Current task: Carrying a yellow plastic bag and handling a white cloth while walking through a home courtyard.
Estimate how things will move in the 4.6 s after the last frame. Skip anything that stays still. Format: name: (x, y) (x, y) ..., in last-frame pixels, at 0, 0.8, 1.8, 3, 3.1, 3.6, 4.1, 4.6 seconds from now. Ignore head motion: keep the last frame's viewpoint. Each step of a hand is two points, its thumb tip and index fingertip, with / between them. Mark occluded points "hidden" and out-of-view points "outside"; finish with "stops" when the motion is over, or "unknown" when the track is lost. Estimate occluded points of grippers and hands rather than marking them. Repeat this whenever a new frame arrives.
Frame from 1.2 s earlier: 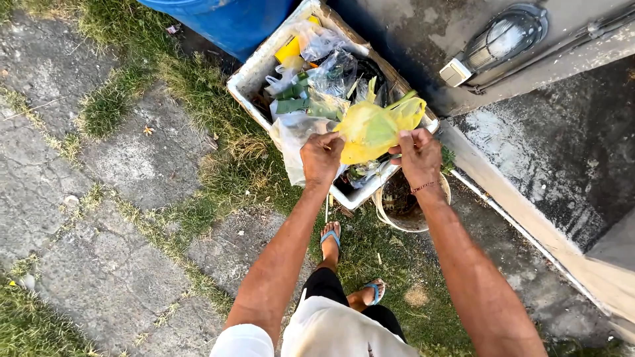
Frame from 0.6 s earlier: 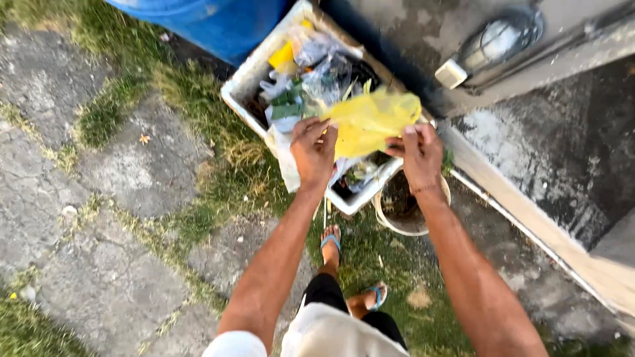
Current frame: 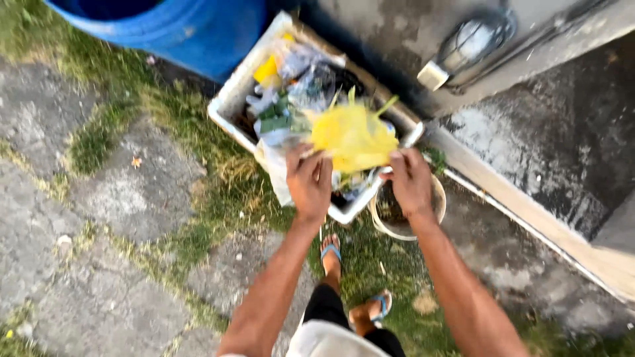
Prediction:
yellow plastic bag: (352, 137) (446, 271) outside outside outside outside outside outside
left hand: (331, 159)/(328, 151) (410, 238)/(421, 246) outside outside outside outside outside outside
right hand: (391, 156)/(387, 160) (493, 317)/(489, 321) outside outside outside outside outside outside

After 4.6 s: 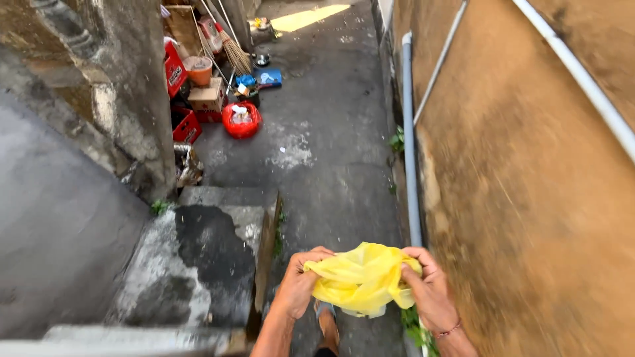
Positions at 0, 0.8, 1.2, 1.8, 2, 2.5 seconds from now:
yellow plastic bag: (363, 279) (347, 106) (350, 74) (345, 28) (347, 14) outside
left hand: (330, 266)/(340, 259) (331, 100)/(334, 101) (337, 65)/(339, 68) (338, 18)/(339, 21) (343, 3)/(342, 3) outside
right hand: (399, 265)/(397, 254) (373, 96)/(365, 98) (369, 65)/(363, 69) (358, 26)/(355, 29) (357, 19)/(355, 21) outside

